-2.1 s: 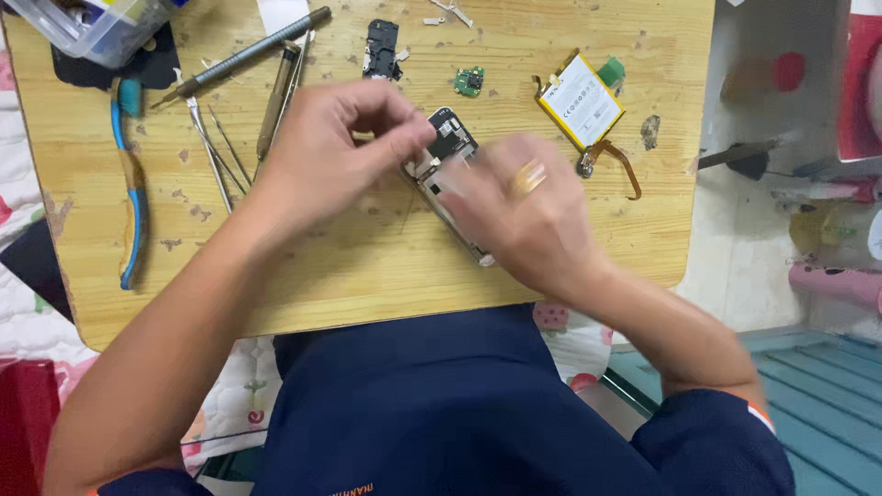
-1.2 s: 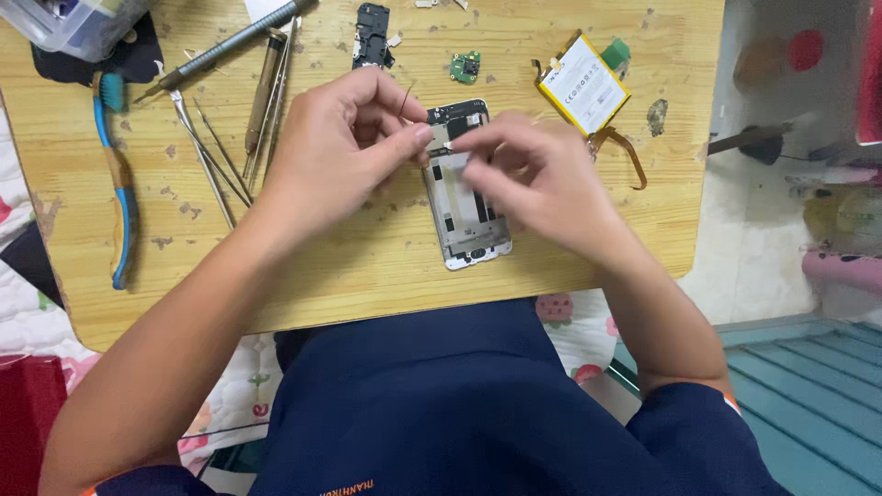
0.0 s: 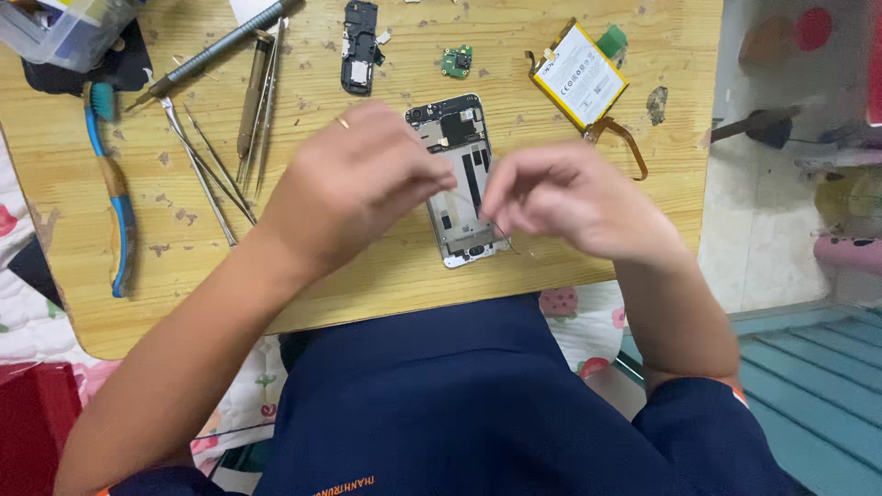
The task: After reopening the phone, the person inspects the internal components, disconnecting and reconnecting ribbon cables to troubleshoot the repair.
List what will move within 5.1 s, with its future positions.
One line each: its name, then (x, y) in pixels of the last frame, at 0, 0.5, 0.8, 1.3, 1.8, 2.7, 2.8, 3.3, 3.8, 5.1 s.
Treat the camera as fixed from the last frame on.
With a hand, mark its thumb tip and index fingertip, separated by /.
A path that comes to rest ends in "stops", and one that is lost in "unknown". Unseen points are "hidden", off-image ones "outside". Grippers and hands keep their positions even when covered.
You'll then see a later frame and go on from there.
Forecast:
opened smartphone chassis: (459, 180) (459, 180) (459, 180) (459, 180) (462, 178) (455, 143) (455, 143) (455, 143) (455, 143) (448, 139)
thin black antenna cable: (473, 207) (438, 167) (433, 171) (451, 181) (463, 177) (460, 143) (459, 141) (461, 153) (453, 164) (428, 174)
small green circuit board: (456, 62) (456, 62) (456, 62) (456, 62) (456, 62) (482, 7) stops
left hand: (452, 173)/(437, 173) (448, 167)/(429, 169) (454, 179)/(438, 179) (414, 135)/(418, 108) (448, 250)/(444, 99) (453, 30)/(464, 14) (426, 37)/(444, 32) (385, 100)/(402, 115) (386, 124)/(365, 128) (369, 111)/(362, 132)
right hand: (513, 203)/(486, 208) (444, 198)/(438, 166) (446, 196)/(445, 186) (492, 200)/(500, 204) (491, 173)/(492, 172) (479, 133)/(484, 133) (486, 130)/(488, 130) (516, 132)/(519, 134) (506, 159)/(526, 169) (473, 198)/(455, 200)

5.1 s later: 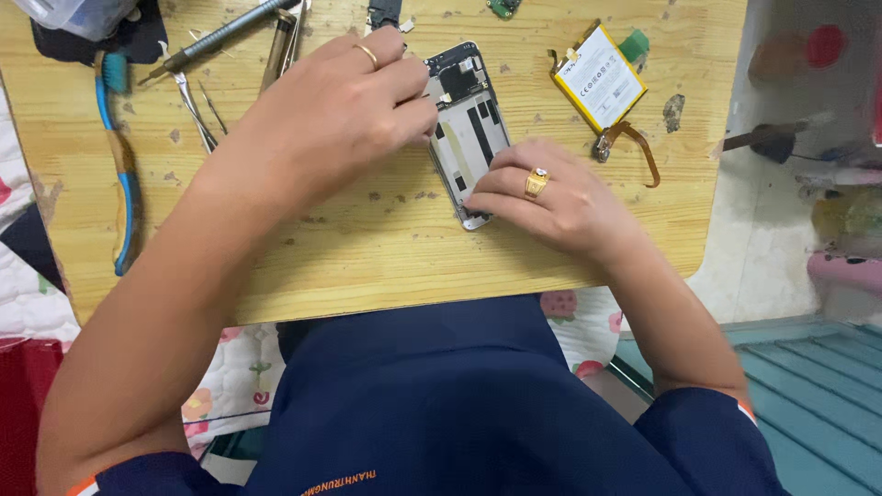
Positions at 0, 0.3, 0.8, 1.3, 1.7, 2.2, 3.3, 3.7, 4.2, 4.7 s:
opened smartphone chassis: (467, 135) (469, 135) (469, 135) (468, 136) (466, 136) (462, 126) (465, 118) stops
thin black antenna cable: (445, 169) (446, 171) (444, 172) (442, 171) (441, 168) (438, 159) (437, 148) stops
left hand: (389, 102)/(382, 123) (390, 111)/(388, 129) (398, 109)/(390, 126) (406, 111)/(395, 123) (409, 123)/(393, 126) (393, 110)/(389, 123) (401, 140)/(391, 146) (417, 163)/(402, 158) (379, 108)/(408, 109) (398, 98)/(374, 117)
right hand: (489, 196)/(470, 198) (477, 206)/(476, 199) (472, 200)/(464, 198) (461, 213)/(462, 198) (473, 173)/(453, 175) (453, 179)/(454, 173) (468, 172)/(465, 167) stops

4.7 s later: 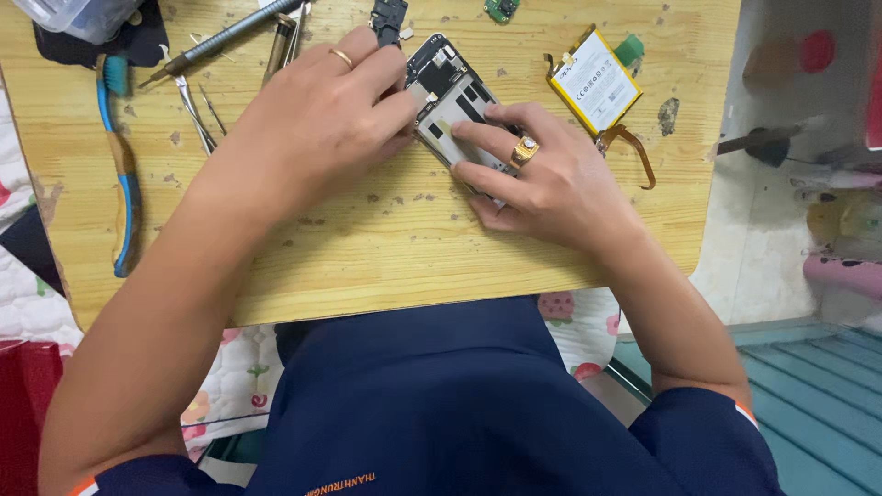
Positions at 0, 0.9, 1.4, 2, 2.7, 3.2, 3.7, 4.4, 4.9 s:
opened smartphone chassis: (459, 118) (460, 120) (462, 120) (462, 120) (460, 117) (463, 117) (462, 120) (459, 125) (482, 68)
left hand: (396, 100)/(373, 118) (402, 91)/(414, 114) (384, 103)/(389, 125) (371, 105)/(394, 125) (381, 108)/(388, 127) (407, 130)/(383, 143) (406, 130)/(382, 144) (390, 60)/(358, 32) (419, 110)/(410, 36)
right hand: (470, 170)/(464, 169) (469, 170)/(465, 170) (468, 171)/(465, 170) (467, 172)/(463, 170) (478, 176)/(438, 137) (470, 169)/(435, 142) (465, 176)/(459, 74) (479, 120)/(460, 46) (497, 66)/(492, 26)

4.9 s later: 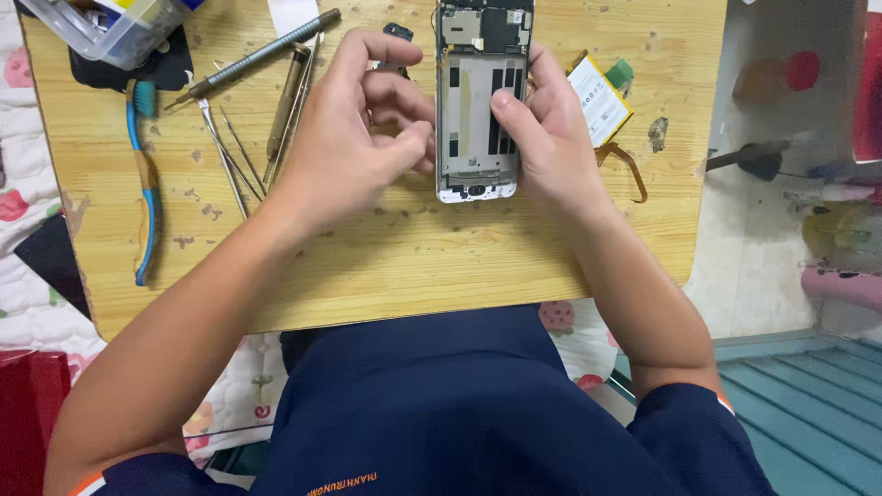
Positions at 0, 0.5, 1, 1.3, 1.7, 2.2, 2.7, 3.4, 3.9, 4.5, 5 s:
opened smartphone chassis: (481, 94) (475, 99) (474, 101) (478, 108) (477, 111) (477, 109) (471, 113) (476, 121) stops
left hand: (423, 132)/(415, 66) (427, 140)/(421, 70) (424, 143)/(427, 83) (425, 145)/(431, 114) (421, 142)/(423, 128) (424, 125)/(424, 123) (423, 128)/(416, 134) (421, 125)/(427, 120) (410, 121)/(432, 64) (416, 122)/(422, 92) (413, 123)/(414, 100)
right hand: (495, 92)/(490, 56) (492, 97)/(498, 52) (490, 101)/(495, 50) (495, 113)/(500, 57) (457, 142)/(494, 61) (454, 137)/(499, 53) (454, 142)/(487, 53) (442, 161)/(486, 67) (439, 157)/(484, 71) (439, 159)/(481, 74) (437, 160)/(481, 78)

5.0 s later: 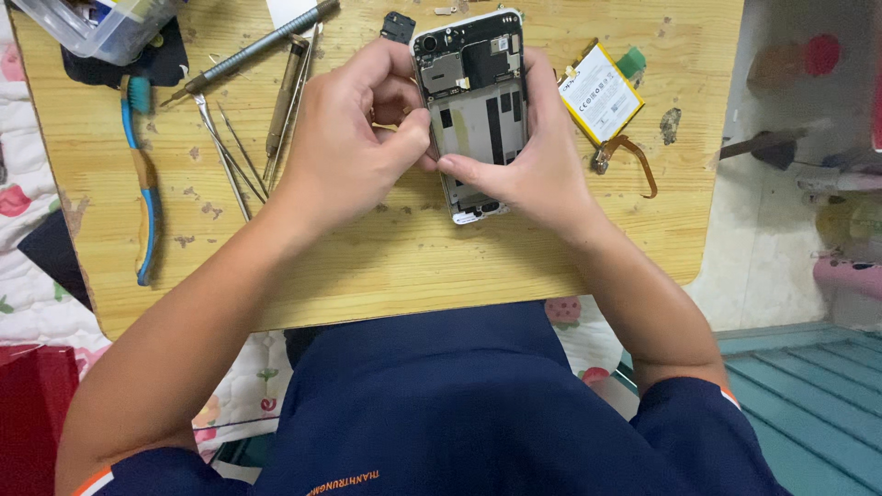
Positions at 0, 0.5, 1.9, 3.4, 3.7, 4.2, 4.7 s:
opened smartphone chassis: (474, 116) (472, 120) (472, 125) (482, 125) (481, 124) (503, 161) (502, 162)
left hand: (415, 118)/(416, 94) (414, 118)/(412, 109) (417, 82)/(419, 103) (441, 117)/(439, 66) (442, 126)/(437, 76) (437, 106)/(442, 77) (450, 111)/(456, 110)
right hand: (440, 156)/(486, 69) (440, 159)/(487, 69) (439, 167)/(493, 72) (476, 122)/(483, 67) (476, 120)/(493, 62) (479, 128)/(507, 57) (475, 133)/(505, 67)

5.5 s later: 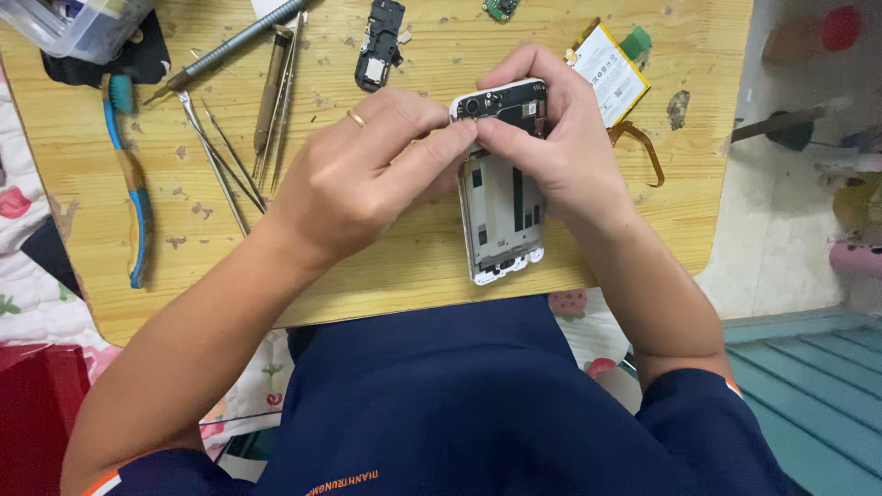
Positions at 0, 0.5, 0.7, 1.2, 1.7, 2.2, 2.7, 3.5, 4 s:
opened smartphone chassis: (500, 179) (503, 175) (501, 173) (495, 174) (493, 174) (489, 163) stops
left hand: (457, 134)/(463, 123) (464, 135)/(454, 125) (458, 140)/(452, 88) (451, 130)/(459, 97) (450, 129)/(459, 103) (442, 114)/(443, 98) (442, 107)/(439, 85) (434, 111)/(432, 95) (440, 113)/(431, 91)
right hand: (472, 121)/(491, 94) (481, 118)/(503, 93) (478, 117)/(500, 93) (475, 114)/(494, 90) (476, 109)/(488, 89) (458, 113)/(481, 81) (459, 98)/(484, 76) (455, 104)/(482, 82) (462, 108)/(488, 83)

